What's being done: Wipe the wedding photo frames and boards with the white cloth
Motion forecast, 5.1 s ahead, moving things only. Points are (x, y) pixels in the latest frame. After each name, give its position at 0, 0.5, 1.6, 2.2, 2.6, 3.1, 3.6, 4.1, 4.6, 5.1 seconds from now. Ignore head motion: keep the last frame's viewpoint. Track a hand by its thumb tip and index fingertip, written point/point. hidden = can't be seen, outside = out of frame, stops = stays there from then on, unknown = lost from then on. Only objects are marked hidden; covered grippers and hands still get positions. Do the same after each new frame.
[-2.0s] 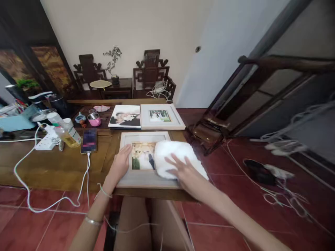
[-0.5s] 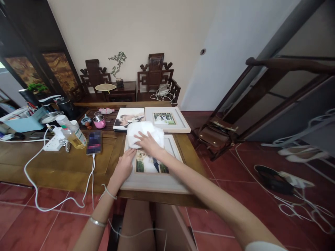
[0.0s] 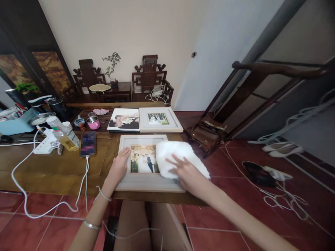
white cloth: (180, 160) (167, 138) (160, 150) (160, 145) (146, 172) (177, 181) (161, 142) (153, 137) (175, 164) (169, 154)
left hand: (122, 162)/(132, 150) (122, 162)/(132, 150) (123, 162)/(132, 151) (131, 157)/(132, 147) (124, 153)/(128, 146) (127, 158)/(133, 151) (128, 159)/(134, 152) (125, 162)/(135, 153) stops
right hand: (186, 177)/(168, 173) (166, 152)/(155, 144) (156, 163)/(144, 159) (152, 155)/(143, 148) (139, 191)/(127, 186) (168, 199)/(156, 190) (158, 153)/(146, 147) (154, 147)/(145, 148) (194, 179)/(169, 173) (162, 166)/(153, 161)

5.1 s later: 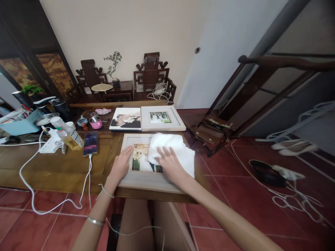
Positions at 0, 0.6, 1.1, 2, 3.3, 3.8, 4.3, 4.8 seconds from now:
white cloth: (171, 153) (167, 147) (168, 183) (164, 172) (160, 182) (178, 149) (153, 137) (185, 163)
left hand: (126, 159)/(135, 148) (127, 158)/(135, 149) (128, 158)/(134, 148) (132, 156)/(134, 147) (126, 160)/(134, 149) stops
right hand: (164, 166)/(155, 160) (159, 159)/(148, 152) (169, 205)/(147, 205) (165, 191)/(147, 189) (152, 199)/(139, 194) (179, 162)/(166, 154) (146, 148)/(139, 144) (190, 181)/(171, 176)

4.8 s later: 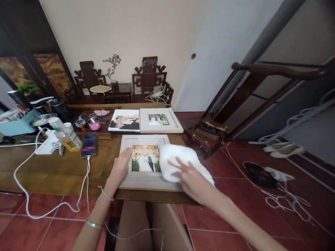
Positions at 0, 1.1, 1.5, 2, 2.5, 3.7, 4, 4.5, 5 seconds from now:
white cloth: (183, 164) (185, 184) (167, 136) (174, 192) (162, 137) (143, 138) (169, 138) (144, 143) (164, 175)
left hand: (124, 162)/(133, 149) (123, 163)/(133, 150) (124, 162)/(133, 150) (124, 162)/(133, 150) (124, 163)/(134, 151) (126, 161)/(135, 150) (125, 161)/(134, 150) (129, 154)/(128, 142) (127, 157)/(132, 147)
right hand: (188, 182)/(169, 177) (193, 211)/(172, 205) (165, 145)/(156, 139) (185, 223)/(156, 213) (158, 147)/(148, 139) (137, 148)/(130, 146) (166, 145)/(157, 145) (131, 152)/(129, 150) (153, 190)/(146, 188)

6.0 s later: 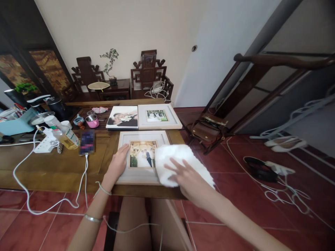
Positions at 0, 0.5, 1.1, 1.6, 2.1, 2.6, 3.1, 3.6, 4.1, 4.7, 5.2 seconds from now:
white cloth: (181, 165) (169, 131) (175, 174) (168, 138) (175, 140) (173, 155) (171, 148) (177, 169) (164, 139) (165, 177) (155, 140)
right hand: (186, 185)/(166, 180) (169, 143)/(158, 137) (184, 194)/(160, 188) (166, 149)/(155, 144) (187, 152)/(172, 147) (175, 169)/(160, 165) (177, 163)/(161, 155) (182, 187)/(161, 181) (164, 150)/(152, 144) (172, 197)/(149, 190) (151, 153)/(140, 148)

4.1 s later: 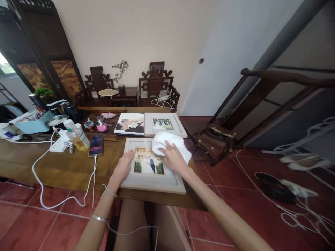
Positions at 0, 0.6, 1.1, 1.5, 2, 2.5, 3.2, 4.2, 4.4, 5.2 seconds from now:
white cloth: (170, 146) (170, 183) (161, 147) (169, 180) (149, 153) (177, 170) (182, 176) (159, 173) (166, 162) (174, 182)
left hand: (128, 161)/(137, 153) (128, 162)/(137, 153) (129, 162)/(137, 153) (129, 163)/(138, 153) (128, 158)/(132, 146) (131, 160)/(136, 149) (127, 162)/(138, 153) (130, 160)/(137, 151) (135, 159)/(138, 149) (129, 161)/(137, 148)
right hand: (169, 158)/(158, 150) (176, 203)/(153, 195) (156, 159)/(146, 154) (177, 199)/(154, 195) (146, 167)/(135, 161) (192, 191)/(171, 184) (187, 197)/(167, 189) (157, 191)/(144, 188) (163, 174)/(150, 165) (169, 202)/(153, 196)

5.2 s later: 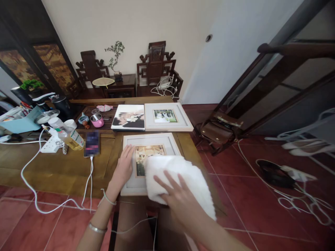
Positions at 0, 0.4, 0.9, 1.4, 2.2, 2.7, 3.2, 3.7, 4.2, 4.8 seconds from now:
white cloth: (178, 183) (185, 149) (181, 173) (177, 143) (178, 140) (187, 174) (181, 149) (184, 159) (186, 164) (178, 144)
right hand: (173, 204)/(156, 198) (189, 168)/(173, 158) (180, 195)/(163, 188) (178, 158)/(165, 150) (177, 153)/(165, 149) (198, 201)/(173, 191) (180, 165)/(166, 159) (188, 180)/(171, 171) (185, 186)/(169, 177) (179, 161)/(166, 154)

